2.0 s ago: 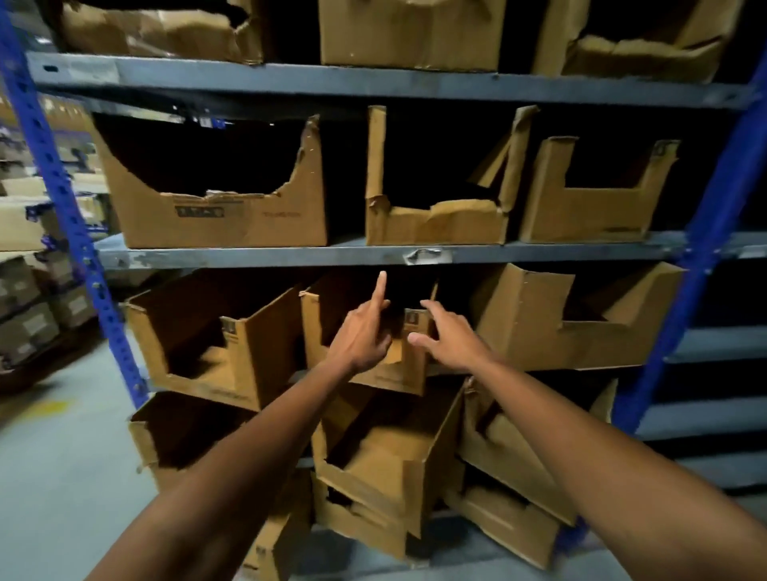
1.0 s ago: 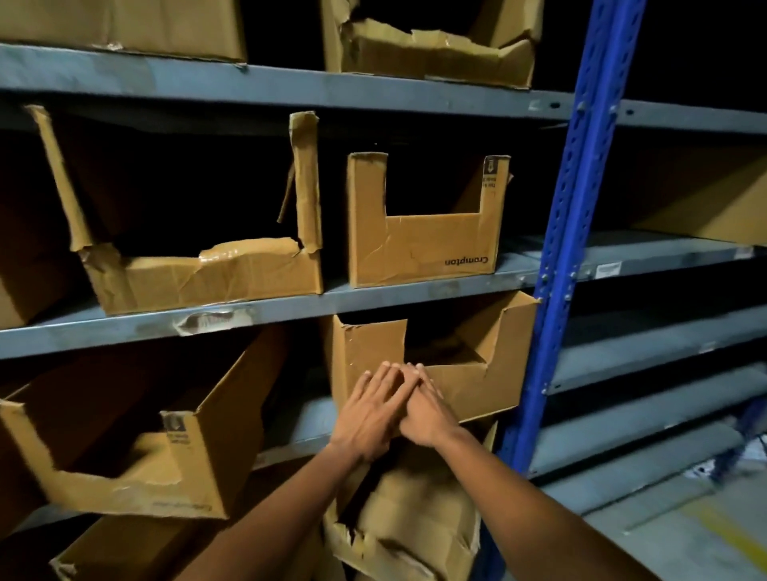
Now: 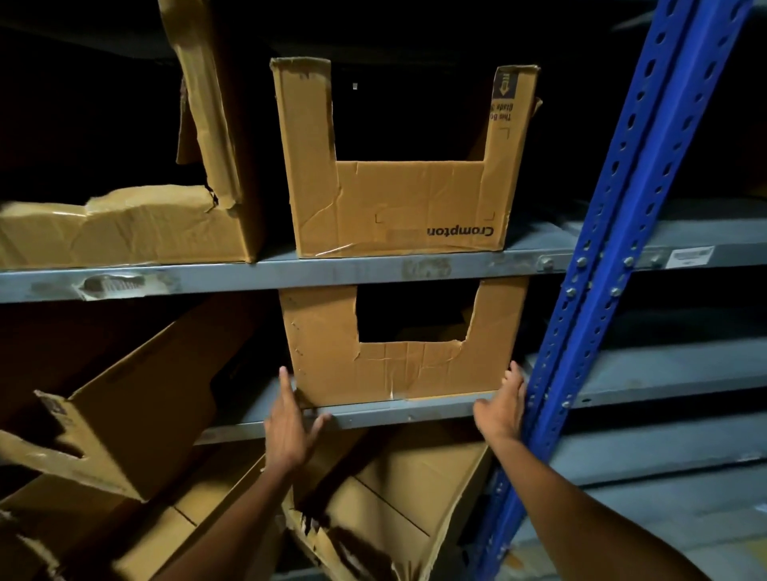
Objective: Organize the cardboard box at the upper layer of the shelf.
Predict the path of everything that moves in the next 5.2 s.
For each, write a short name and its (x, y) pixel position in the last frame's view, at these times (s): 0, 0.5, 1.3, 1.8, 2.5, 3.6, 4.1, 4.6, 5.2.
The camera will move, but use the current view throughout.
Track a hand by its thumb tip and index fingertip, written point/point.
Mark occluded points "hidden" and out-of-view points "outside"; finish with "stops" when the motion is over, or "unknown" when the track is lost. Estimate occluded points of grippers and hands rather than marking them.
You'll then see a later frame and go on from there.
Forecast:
small Crompton cardboard box: (108, 413) (108, 413) (108, 413) (108, 413) (108, 413) (129, 389) (162, 376) (175, 371) (168, 371)
left hand: (332, 416)/(286, 367) (323, 413)/(306, 390) (315, 417)/(304, 408) (312, 418)/(300, 407) (289, 436)/(291, 413) (65, 480)/(76, 422) (67, 459)/(49, 418) (75, 446)/(70, 428) (73, 442)/(72, 425)
right hand: (480, 402)/(517, 366) (483, 406)/(506, 385) (480, 402)/(507, 383) (483, 403)/(513, 381) (444, 448)/(463, 437) (151, 446)/(191, 419) (209, 436)/(227, 421) (237, 421)/(255, 414) (226, 421)/(251, 415)

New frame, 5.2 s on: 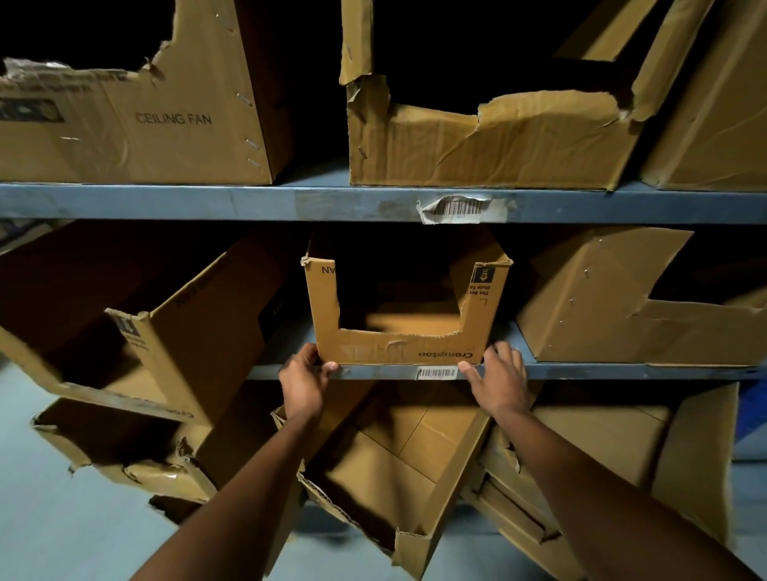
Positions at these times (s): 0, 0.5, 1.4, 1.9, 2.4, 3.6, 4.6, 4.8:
stapled Crompton cardboard box: (126, 329) (126, 329) (126, 329) (126, 329) (153, 319) (187, 306) (180, 303) (179, 303)
left hand: (335, 365)/(331, 350) (333, 365)/(330, 347) (329, 405)/(311, 357) (164, 439)/(186, 424) (63, 410)/(50, 380) (103, 360)/(95, 351) stops
right hand: (463, 359)/(480, 357) (461, 358)/(480, 356) (434, 403)/(467, 376) (180, 392)/(243, 356) (170, 359)/(246, 313) (230, 362)/(258, 364) (238, 354)/(259, 354) (239, 353)/(259, 355)

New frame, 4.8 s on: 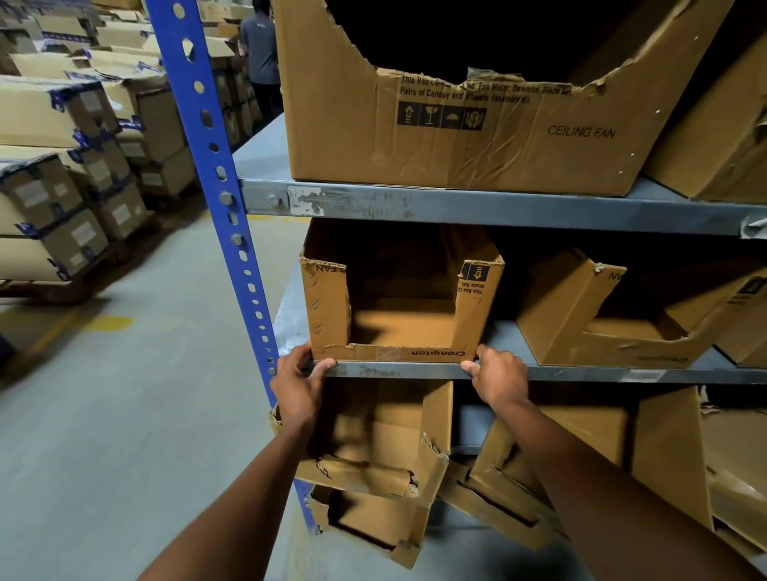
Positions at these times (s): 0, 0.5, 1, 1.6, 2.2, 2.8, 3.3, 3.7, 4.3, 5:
torn, crumpled taped cardboard box: (736, 467) (736, 467) (736, 467) (736, 467) (750, 457) (744, 426) (738, 427) (718, 409) (725, 402) (735, 416)
left hand: (330, 357)/(319, 345) (320, 383)/(309, 348) (544, 450)/(549, 397) outside outside (763, 482)/(747, 457) (764, 485)/outside (685, 463)/(664, 432) (671, 443)/(665, 426) (667, 446)/(668, 443)
right hand: (465, 354)/(479, 356) (472, 390)/(485, 350) (587, 462)/(599, 401) outside outside outside outside (764, 465)/outside (759, 440)/outside (736, 462)/outside

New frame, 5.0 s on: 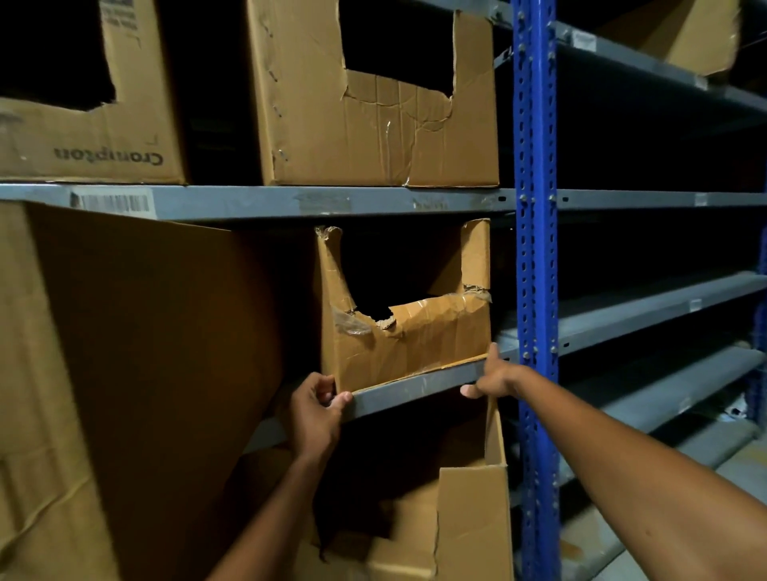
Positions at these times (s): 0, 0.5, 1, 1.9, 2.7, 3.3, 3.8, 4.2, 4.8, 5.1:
ribbed cardboard box with deep cutout: (114, 383) (114, 383) outside (116, 359) (123, 351) (132, 351) stops
left hand: (349, 395)/(342, 385) outside/(372, 546) outside outside (8, 483)/outside (6, 503)/outside outside outside outside outside
right hand: (461, 391)/(493, 345) (91, 453)/(193, 319) (26, 490)/(184, 303) (234, 419)/(259, 403) (246, 407)/(270, 390) (249, 423)/(276, 412) (107, 535)/(107, 483) unknown

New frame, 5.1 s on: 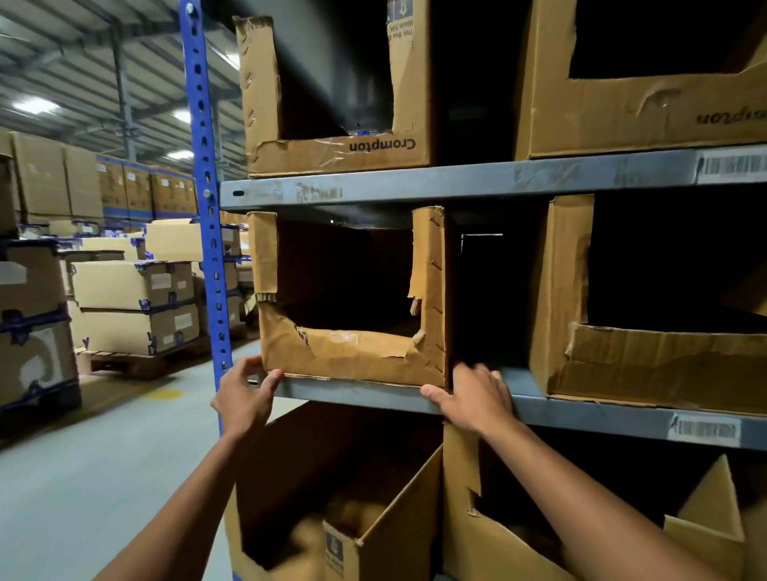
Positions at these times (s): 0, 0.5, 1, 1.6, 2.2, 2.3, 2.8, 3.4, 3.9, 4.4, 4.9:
left hand: (279, 367)/(269, 359) (280, 364)/(267, 361) (313, 428)/(266, 365) outside outside outside outside outside outside outside outside
right hand: (424, 378)/(450, 375) (420, 380)/(449, 377) (414, 400)/(450, 364) outside outside outside outside outside outside outside outside

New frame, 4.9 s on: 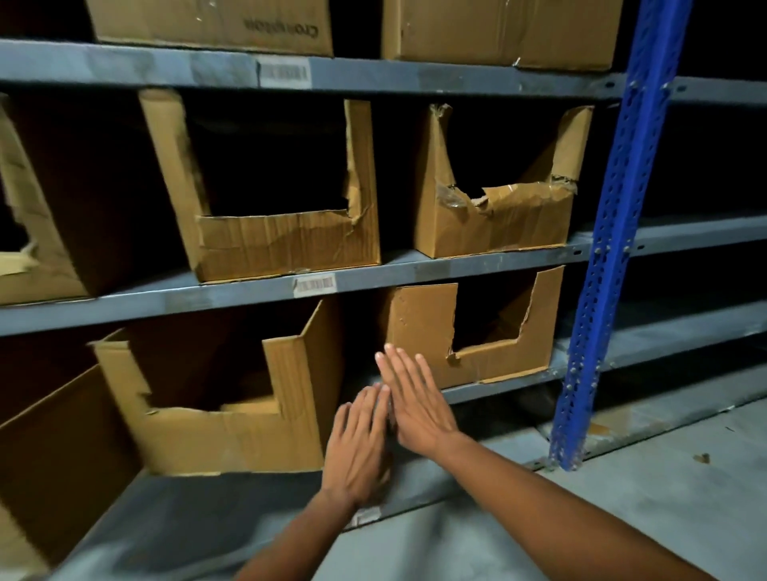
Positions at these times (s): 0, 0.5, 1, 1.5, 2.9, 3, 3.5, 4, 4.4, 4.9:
ribbed cardboard box with shallow cutout: (222, 395) (250, 387) (275, 386) (284, 381) (279, 369) stops
long printed cardboard fan box: (54, 461) (54, 461) (54, 461) (54, 461) (54, 461) (54, 461) outside (71, 419) (79, 409) (79, 407)
left hand: (386, 472)/(381, 391) (233, 442)/(228, 408) (260, 447)/(264, 384) (261, 461)/(270, 372) (239, 495)/(235, 405) (214, 509)/(205, 415) outside (23, 534)/(43, 460) (50, 487)/(44, 447) (36, 508)/(40, 460)
right hand: (398, 430)/(385, 355) (245, 477)/(215, 414) (316, 445)/(295, 386) (319, 430)/(293, 358) (296, 410)/(288, 348) (280, 423)/(264, 359) (19, 553)/outside (120, 463)/(101, 439) (109, 460)/(102, 441) (102, 467)/(94, 440)

